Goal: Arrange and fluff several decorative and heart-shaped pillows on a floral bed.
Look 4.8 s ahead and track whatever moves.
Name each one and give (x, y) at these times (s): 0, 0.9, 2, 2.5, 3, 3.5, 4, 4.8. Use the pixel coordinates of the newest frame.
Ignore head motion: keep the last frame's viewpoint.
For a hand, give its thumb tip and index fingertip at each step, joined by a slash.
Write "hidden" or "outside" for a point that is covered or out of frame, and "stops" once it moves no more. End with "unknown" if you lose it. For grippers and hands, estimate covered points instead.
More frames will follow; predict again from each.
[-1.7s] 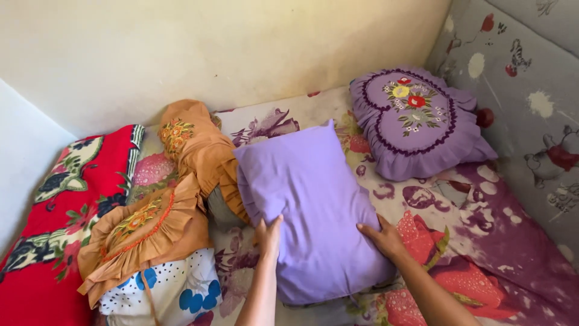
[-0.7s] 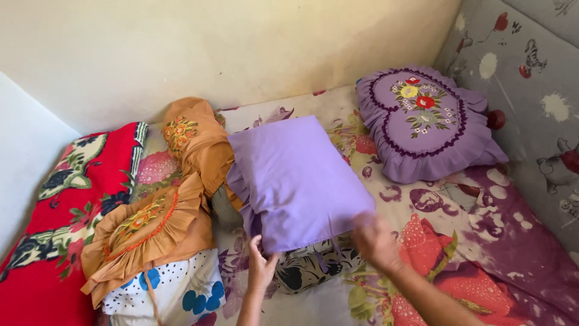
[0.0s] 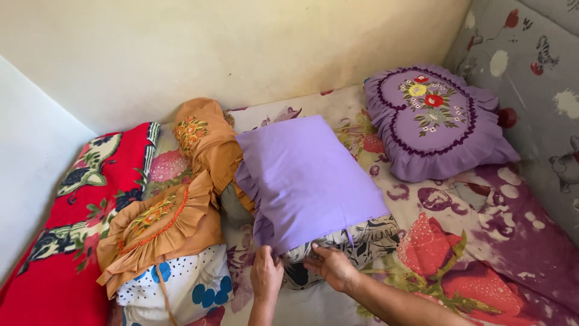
light purple ruffled pillow with embroidered heart: (308, 183) (309, 192) (307, 193) (302, 195) (312, 192) (295, 173) (300, 161) (305, 165)
left hand: (277, 257)/(271, 253) (299, 282)/(295, 281) (370, 244)/(375, 234) (396, 228)/(394, 219) (328, 205)/(314, 187) (289, 183)/(268, 181) (251, 218)/(262, 214) (319, 226)/(309, 216)
right hand: (315, 245)/(308, 246) (312, 275)/(313, 270) (381, 234)/(388, 232) (381, 238)/(381, 235) (398, 212)/(390, 209) (327, 159)/(321, 157) (290, 235)/(279, 213) (328, 237)/(330, 243)

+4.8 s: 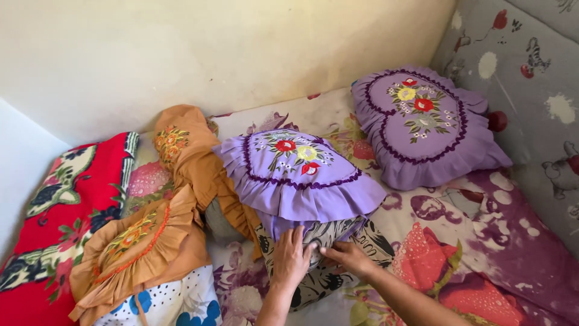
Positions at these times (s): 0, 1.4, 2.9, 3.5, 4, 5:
light purple ruffled pillow with embroidered heart: (297, 177) (294, 188) (295, 203) (293, 202) (299, 208) (295, 219)
left hand: (313, 241)/(303, 230) (278, 274)/(266, 261) (331, 184)/(324, 162) (301, 233)/(274, 220) (265, 236)/(258, 231) (269, 205)/(245, 199)
right hand: (322, 252)/(325, 257) (370, 239)/(361, 208) (339, 156)/(348, 136) (339, 233)/(346, 208) (350, 236)/(352, 212) (308, 210)/(312, 186)

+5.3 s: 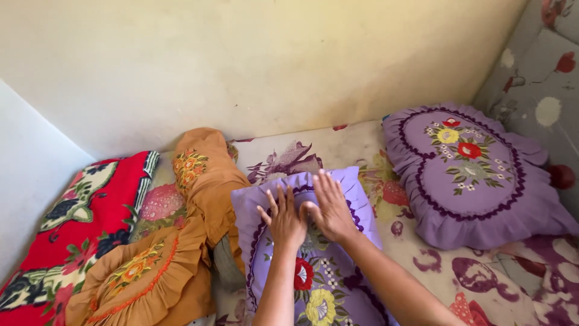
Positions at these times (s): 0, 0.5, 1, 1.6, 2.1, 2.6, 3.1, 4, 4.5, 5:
light purple ruffled pillow with embroidered heart: (312, 267) (309, 264) (304, 267) (320, 290) (318, 292) (327, 282) (316, 257) (329, 242) (328, 246) (330, 251)
left hand: (302, 205)/(284, 189) (289, 203)/(267, 195) (300, 230)/(284, 214) (308, 294)/(286, 272) (283, 319)/(246, 311) (290, 315)/(264, 300) (262, 248)/(246, 225) outside/(275, 298) (277, 325)/(273, 321) outside
right hand: (311, 204)/(319, 178) (311, 206)/(327, 185) (308, 242)/(320, 218) (344, 305)/(352, 270) outside/(335, 312) (387, 306)/(410, 281) (374, 244)/(382, 221) (431, 306)/(416, 298) outside outside

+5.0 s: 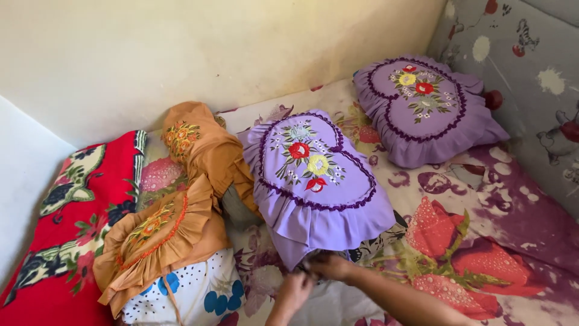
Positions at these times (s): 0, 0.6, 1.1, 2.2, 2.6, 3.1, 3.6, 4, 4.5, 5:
left hand: (314, 275)/(309, 279) (330, 234)/(330, 227) (343, 237)/(340, 227) (339, 246)/(342, 244) (341, 249)/(346, 245) (334, 240)/(331, 229) (337, 252)/(339, 255) (339, 253)/(342, 256) (345, 264)/(347, 257) (345, 263)/(349, 262)
right hand: (311, 259)/(310, 263) (365, 220)/(365, 210) (340, 247)/(339, 237) (327, 252)/(325, 242) (329, 252)/(324, 250) (368, 251)/(360, 250) (356, 261)/(356, 265) (358, 253)/(356, 258) (357, 257)/(354, 265) (375, 228)/(368, 230)

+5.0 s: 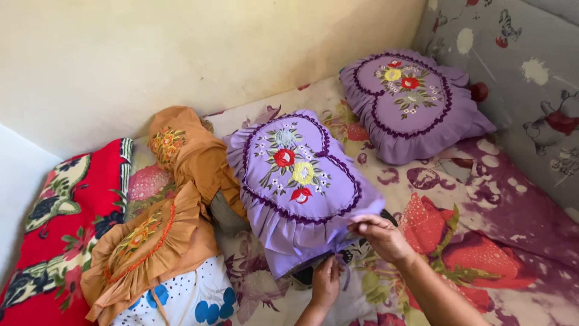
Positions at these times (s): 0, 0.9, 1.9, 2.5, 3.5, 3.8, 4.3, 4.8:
left hand: (336, 260)/(341, 259) (335, 261)/(338, 259) (336, 256)/(336, 257) (330, 259)/(333, 255) (332, 257)/(334, 259) (330, 257)/(330, 257) (312, 237)/(318, 229) (323, 259)/(321, 258)
right hand: (365, 224)/(358, 226) (356, 244)/(358, 250) (344, 253)/(339, 250) (339, 258)/(333, 252) (341, 263)/(338, 259) (342, 262)/(340, 256) (349, 246)/(343, 237) (351, 260)/(347, 254)

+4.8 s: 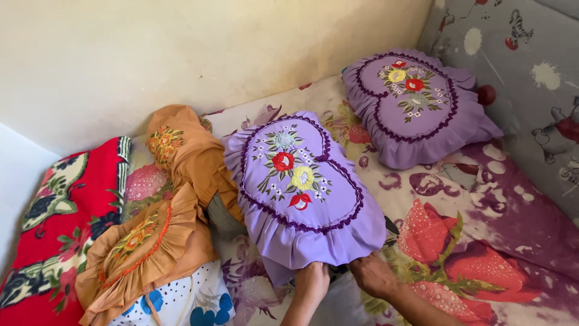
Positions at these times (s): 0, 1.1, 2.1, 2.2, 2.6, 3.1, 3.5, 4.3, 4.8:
left hand: (324, 265)/(322, 263) (331, 265)/(334, 256) (324, 258)/(327, 257) (322, 256)/(324, 256) (326, 255)/(326, 257) (333, 256)/(324, 250) (332, 263)/(329, 256) (331, 266)/(330, 257) (337, 262)/(335, 258)
right hand: (353, 266)/(348, 260) (341, 261)/(339, 261) (337, 258)/(334, 252) (338, 260)/(335, 254) (343, 267)/(340, 258) (346, 273)/(344, 266) (344, 273)/(343, 265) (343, 266)/(343, 256) (343, 259)/(346, 251)

